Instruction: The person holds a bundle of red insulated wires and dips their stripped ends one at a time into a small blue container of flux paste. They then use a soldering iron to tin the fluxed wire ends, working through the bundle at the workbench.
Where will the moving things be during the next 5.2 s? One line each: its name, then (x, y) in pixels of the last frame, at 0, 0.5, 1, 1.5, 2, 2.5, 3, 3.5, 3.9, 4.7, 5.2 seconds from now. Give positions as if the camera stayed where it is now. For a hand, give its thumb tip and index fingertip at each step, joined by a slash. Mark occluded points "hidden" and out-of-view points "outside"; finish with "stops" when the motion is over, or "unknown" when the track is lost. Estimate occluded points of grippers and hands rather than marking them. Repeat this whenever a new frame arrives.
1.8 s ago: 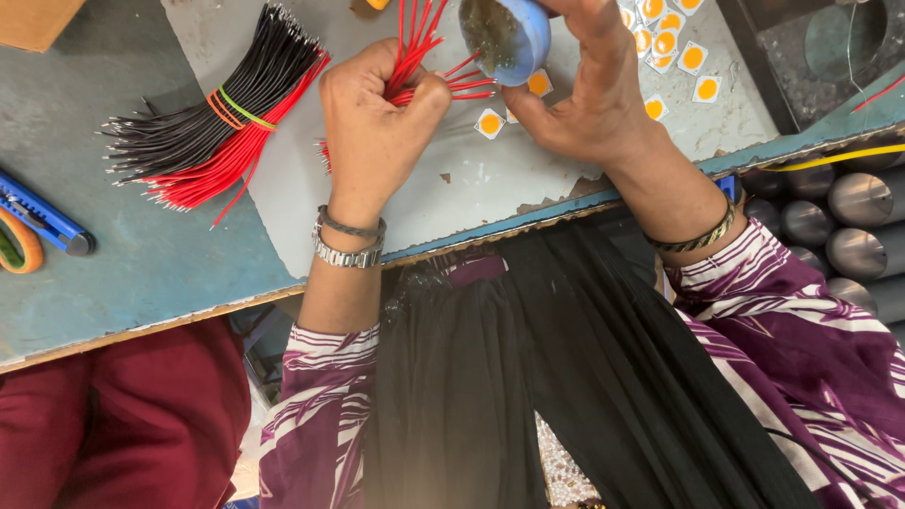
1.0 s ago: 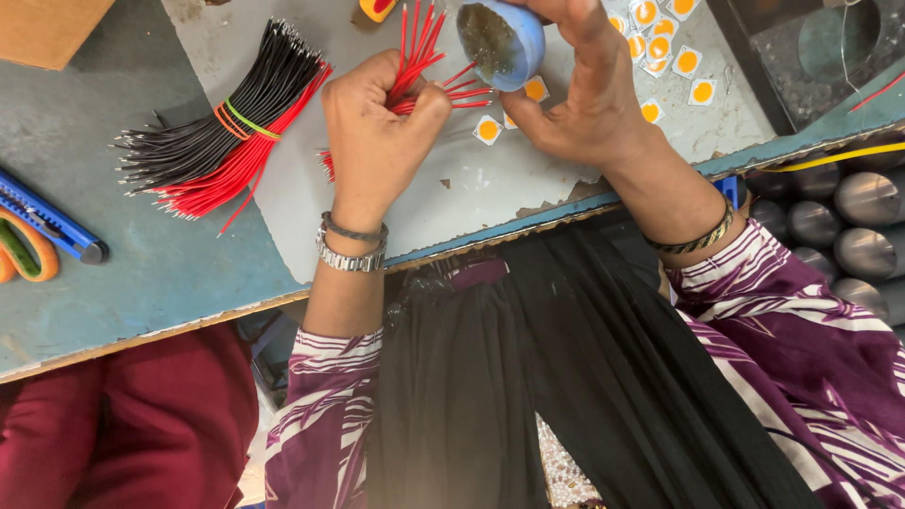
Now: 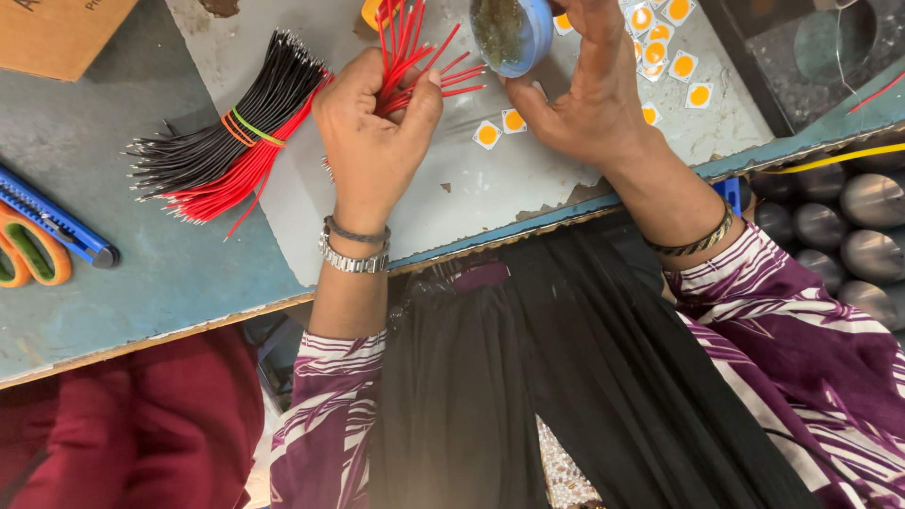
small bunch of red wires: (390, 88) (397, 96) (407, 117) (406, 122) (400, 119) (389, 107) (392, 104) (397, 112) (395, 111) (385, 89) (397, 86)
blue flux container: (511, 31) (503, 45) (500, 50) (503, 44) (507, 35) (511, 37) (513, 33) (498, 60) (506, 38) (522, 11) (518, 15)
left hand: (429, 78)/(393, 99) (432, 88)/(395, 103) (441, 101)/(416, 106) (452, 108)/(430, 110) (448, 104)/(421, 107) (423, 98)/(391, 113) (424, 95)/(395, 106) (430, 110)/(396, 117) (424, 107)/(396, 115) (422, 71)/(402, 77) (435, 76)/(422, 74)
right hand: (510, 66)/outside (496, 81)/(585, 0) (496, 80)/(572, 0) (504, 80)/outside (513, 73)/outside (508, 75)/outside (500, 73)/outside (492, 95)/(581, 8) (497, 71)/outside (506, 54)/outside (501, 61)/outside

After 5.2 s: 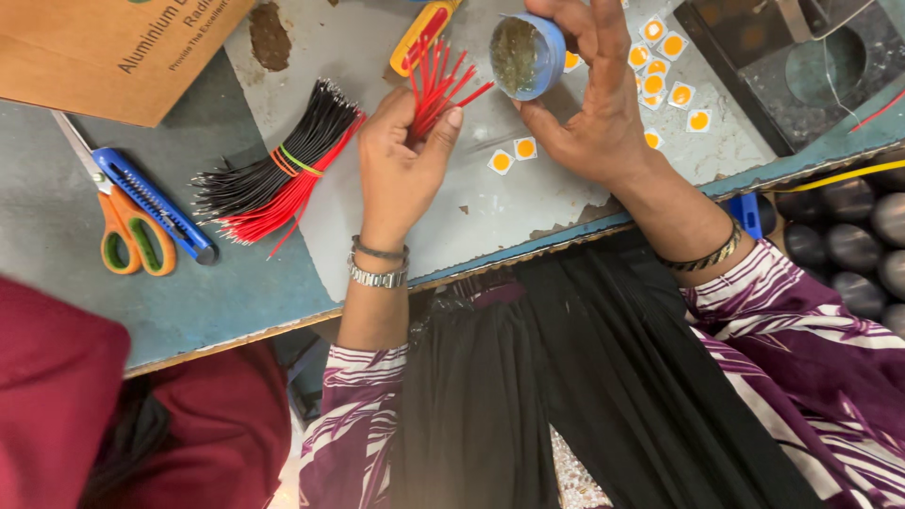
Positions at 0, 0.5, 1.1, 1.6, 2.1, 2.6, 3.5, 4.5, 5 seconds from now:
small bunch of red wires: (421, 122) (408, 124) (410, 126) (409, 125) (412, 129) (423, 139) (429, 140) (415, 134) (379, 154)
blue flux container: (527, 57) (508, 84) (508, 84) (506, 85) (514, 77) (505, 97) (501, 102) (540, 51) hidden
left hand: (455, 112)/(443, 111) (441, 109)/(437, 101) (445, 110)/(440, 102) (443, 109)/(439, 104) (446, 122)/(443, 118) (460, 126)/(460, 118) (465, 130)/(463, 121) (447, 122)/(442, 120) (404, 132)/(404, 103)
right hand: (515, 97)/outside (512, 120)/(502, 61) (512, 123)/(489, 74) (514, 126)/(486, 74) (507, 113)/(555, 19) (501, 128)/(570, 27) (506, 128)/(586, 44) (525, 96)/outside unknown

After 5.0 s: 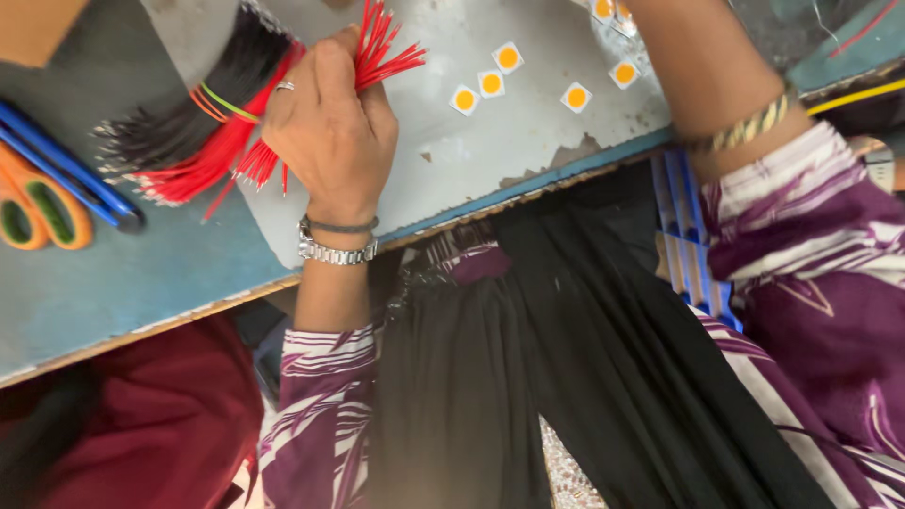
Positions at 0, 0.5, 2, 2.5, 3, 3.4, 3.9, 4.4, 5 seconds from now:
small bunch of red wires: (328, 102) (370, 158) (422, 205) (404, 213) stops
yellow and blue soldering iron: hidden hidden hidden hidden hidden outside outside outside (902, 96)
white square LED chip with yellow center: (464, 99) (464, 99) (484, 144) stops
left hand: (355, 77)/(351, 39) (420, 140)/(417, 125) (463, 194)/(456, 188) (453, 192)/(446, 189) stops

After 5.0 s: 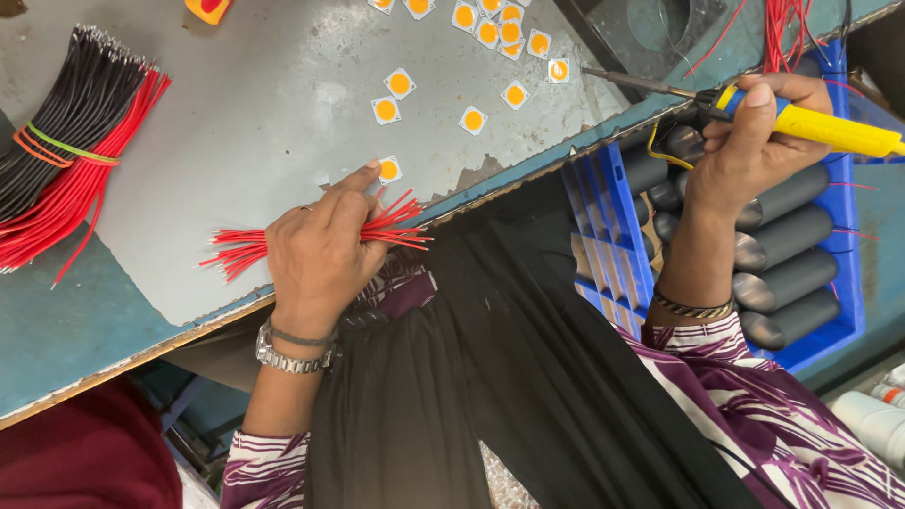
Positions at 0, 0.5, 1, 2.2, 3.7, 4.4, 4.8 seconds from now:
small bunch of red wires: (318, 242) (324, 241) (327, 234) (344, 222) (349, 221) (304, 217) (292, 209)
yellow and blue soldering iron: (747, 106) (759, 106) (733, 93) (592, 121) (584, 117) (624, 224) (602, 227)
left hand: (369, 211)/(360, 214) (372, 214)/(363, 215) (383, 212)/(372, 201) (405, 214)/(387, 194) (410, 208)/(397, 188) (376, 219)/(369, 195) (358, 209)/(349, 202)
right hand: (765, 92)/(764, 89) (798, 85)/(775, 94) (770, 73)/(731, 89) (553, 128)/(561, 105) (548, 130)/(552, 101) (597, 248)/(626, 220) (564, 247)/(586, 223)

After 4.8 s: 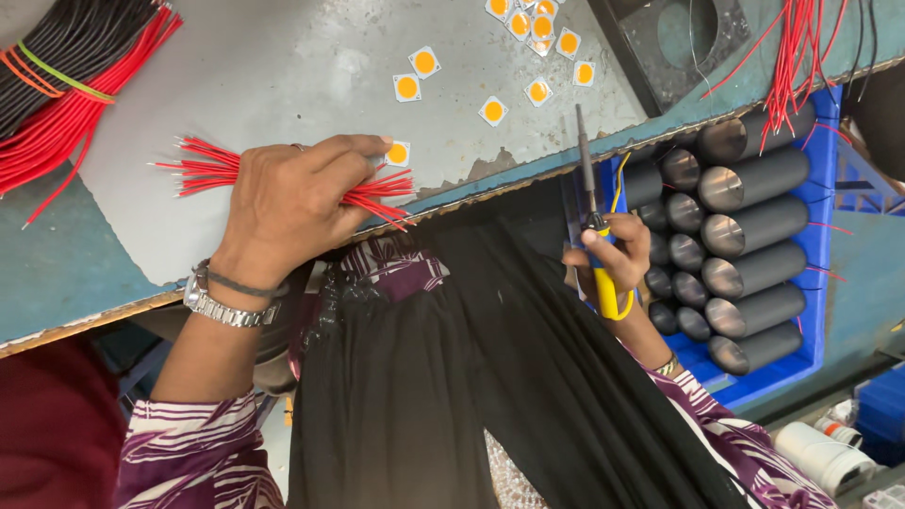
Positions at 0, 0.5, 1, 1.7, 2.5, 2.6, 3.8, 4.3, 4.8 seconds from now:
small bunch of red wires: (290, 180) (294, 177) (291, 172) (289, 152) (333, 194) (334, 193) (345, 196) stops
yellow and blue soldering iron: (597, 238) (613, 233) (605, 229) (670, 176) (631, 157) (622, 160) (605, 163) (607, 155) (592, 156)
left hand: (358, 189)/(350, 181) (364, 190)/(357, 177) (366, 182)/(366, 165) (358, 161)/(357, 152) (390, 194)/(389, 180) (391, 195)/(389, 181) (397, 194)/(394, 184) stops
right hand: (557, 254)/(583, 232) (575, 248)/(603, 226) (573, 244)/(597, 224) (672, 194)/(694, 154) (622, 152)/(622, 130) (601, 158)/(606, 139) (572, 168)/(579, 143) (578, 162)/(587, 139) (567, 160)/(576, 138)

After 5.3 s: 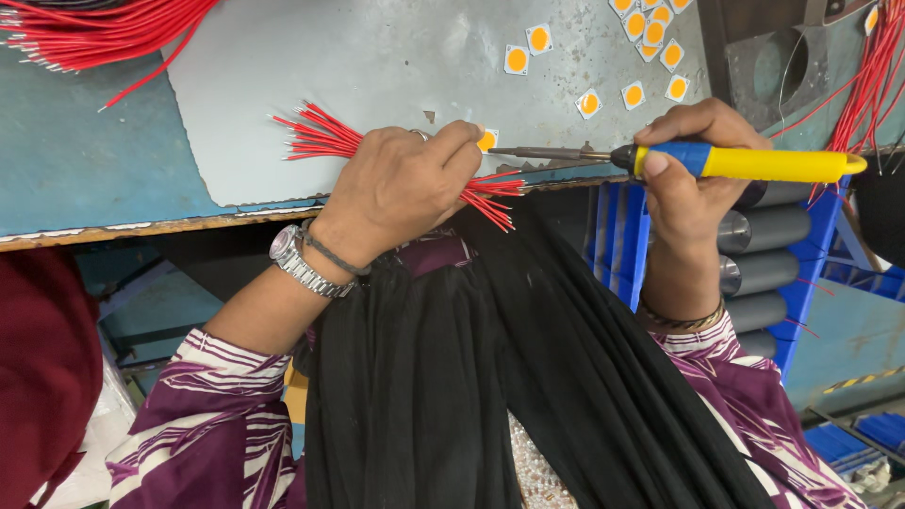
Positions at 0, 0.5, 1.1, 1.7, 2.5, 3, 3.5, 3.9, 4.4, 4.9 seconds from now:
small bunch of red wires: (400, 160) (348, 122) (356, 116) (371, 160) (372, 157) (377, 159) (382, 159) (384, 158) stops
yellow and blue soldering iron: (672, 160) (744, 125) (569, 80) (532, 101) (526, 124) (704, 151) (663, 184) (645, 184) (638, 201) (651, 194)
white square LED chip with yellow center: (486, 140) (403, 22) hidden hidden hidden hidden hidden hidden hidden hidden
white square LED chip with yellow center: (516, 59) (516, 59) (501, 90) (497, 116) (481, 136) stops
left hand: (454, 167)/(453, 161) (391, 114)/(405, 79) (418, 98)/(413, 84) (441, 172)/(441, 159) (441, 169)/(438, 158) (447, 159)/(437, 161) (450, 162)/(445, 159) stops
right hand: (654, 154)/(654, 143) (755, 148)/(758, 93) (544, 98)/(551, 59) (488, 124)/(514, 89) (493, 143)/(508, 110) (700, 180)/(721, 115) (654, 182)/(655, 157) (623, 180)/(625, 158) (617, 196)/(619, 172) (633, 187)/(635, 165)

